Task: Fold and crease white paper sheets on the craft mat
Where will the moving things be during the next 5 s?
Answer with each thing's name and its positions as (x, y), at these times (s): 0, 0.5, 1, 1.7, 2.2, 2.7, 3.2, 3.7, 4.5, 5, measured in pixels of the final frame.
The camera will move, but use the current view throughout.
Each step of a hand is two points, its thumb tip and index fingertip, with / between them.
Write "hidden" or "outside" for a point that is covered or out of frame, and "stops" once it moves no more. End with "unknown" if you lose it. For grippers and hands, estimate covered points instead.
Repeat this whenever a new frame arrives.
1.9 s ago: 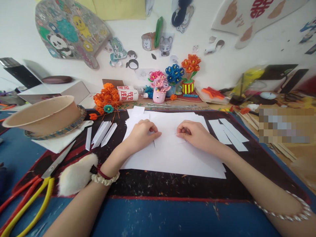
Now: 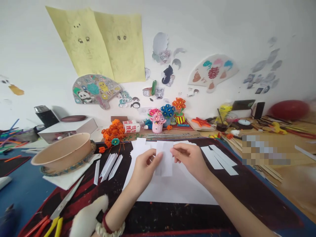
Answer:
small creased white paper sheet: (164, 159) (166, 163) (166, 167) (158, 157) (160, 158) (165, 149) (167, 145) (167, 145) (168, 145) (163, 152)
left hand: (163, 152)/(162, 160) (159, 155)/(161, 162) (160, 152)/(161, 161) (148, 149)/(150, 156) (153, 149)/(154, 159) (161, 152)/(161, 160) (164, 155)/(163, 156) (165, 155)/(164, 157) (162, 152)/(162, 161) (159, 151)/(157, 156)
right hand: (170, 148)/(171, 152) (173, 153)/(175, 160) (173, 151)/(173, 156) (167, 173)/(170, 174) (166, 168)/(173, 174) (169, 159)/(175, 167) (170, 155)/(173, 160) (171, 154)/(172, 161) (172, 153)/(173, 161) (168, 161)/(174, 172)

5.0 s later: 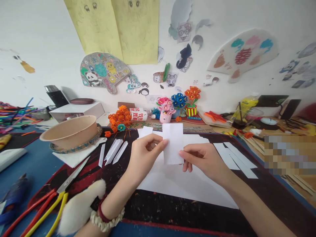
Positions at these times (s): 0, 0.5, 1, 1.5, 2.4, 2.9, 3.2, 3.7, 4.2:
small creased white paper sheet: (173, 144) (170, 149) (171, 152) (169, 153) (167, 154) (170, 152) (171, 150) (172, 152) (173, 157)
left hand: (169, 141)/(165, 147) (165, 139)/(163, 147) (162, 138)/(164, 142) (161, 137)/(162, 140) (159, 136)/(156, 145) (164, 136)/(162, 144) (168, 140)/(161, 152) (169, 140)/(162, 153) (172, 141)/(168, 155)
right hand: (179, 154)/(184, 166) (176, 158)/(182, 171) (176, 160)/(183, 174) (175, 160)/(183, 175) (175, 163)/(187, 178) (176, 160)/(185, 174) (177, 161)/(185, 172) (182, 155)/(187, 171) (184, 159)/(177, 166)

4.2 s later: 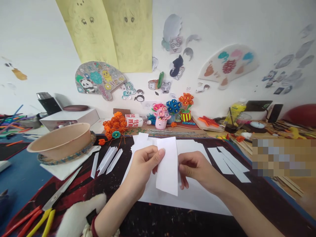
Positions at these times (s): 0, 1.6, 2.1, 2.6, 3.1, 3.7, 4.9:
small creased white paper sheet: (167, 165) (174, 163) (171, 170) (169, 178) (171, 153) (171, 158) (170, 165)
left hand: (166, 149)/(162, 163) (166, 154)/(157, 167) (167, 152)/(165, 157) (172, 161)/(170, 166) (166, 152)/(163, 155) (163, 152)/(160, 154) (167, 160)/(167, 163)

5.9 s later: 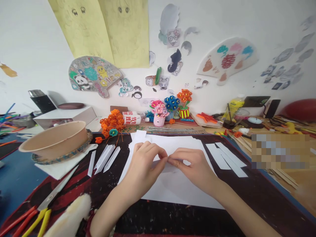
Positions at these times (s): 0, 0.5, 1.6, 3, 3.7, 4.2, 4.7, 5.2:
small creased white paper sheet: (168, 164) (169, 164) (172, 161) (172, 162) (172, 163) (169, 161) (168, 158) (166, 153)
left hand: (165, 157)/(166, 161) (165, 157)/(165, 162) (162, 156)/(163, 160) (170, 161)/(170, 164) (170, 161)/(170, 166) (168, 158)/(166, 166) (165, 154)/(163, 160) (160, 149)/(159, 154)
right hand: (169, 160)/(168, 168) (170, 159)/(169, 167) (180, 151)/(177, 157) (177, 156)/(176, 158) (177, 158)/(178, 159) (178, 155)/(179, 157) (181, 152)/(182, 155) (186, 146)/(188, 147)

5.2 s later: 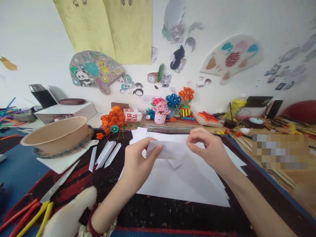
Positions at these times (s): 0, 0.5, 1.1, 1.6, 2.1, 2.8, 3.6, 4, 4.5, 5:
small creased white paper sheet: (167, 150) (170, 156) (170, 157) (170, 157) (166, 151) (167, 148) (172, 169) (173, 177) (175, 184) (176, 182)
left hand: (161, 145)/(160, 151) (166, 152)/(164, 160) (167, 153)/(166, 160) (167, 153)/(165, 160) (162, 148)/(162, 153) (162, 146)/(158, 140) (168, 148)/(163, 161) (170, 152)/(169, 158) (173, 156)/(172, 164) (173, 155)/(171, 162)
right hand: (188, 143)/(189, 144) (179, 149)/(181, 152) (179, 149)/(182, 153) (180, 149)/(182, 153) (183, 147)/(185, 150) (175, 151)/(177, 154) (176, 148)/(175, 152) (173, 152)/(170, 161) (172, 157)/(174, 166) (173, 156)/(173, 167)

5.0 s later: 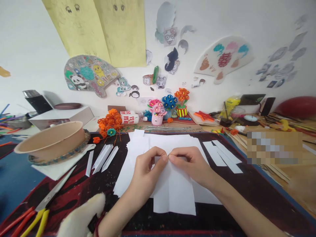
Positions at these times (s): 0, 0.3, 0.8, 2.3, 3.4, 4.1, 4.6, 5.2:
small creased white paper sheet: (172, 184) (172, 184) (171, 171) (168, 166) (167, 162) stops
left hand: (169, 156)/(167, 163) (168, 157)/(167, 164) (164, 153)/(162, 161) (156, 155)/(153, 165) (157, 154)/(156, 165) (159, 154)/(157, 164) (156, 154)/(154, 165) (154, 153)/(153, 164)
right hand: (169, 157)/(169, 168) (168, 157)/(169, 169) (169, 151)/(170, 158) (170, 150)/(172, 157) (172, 152)/(186, 162) (173, 150)/(187, 161) (170, 152)/(184, 162) (171, 152)/(184, 163)

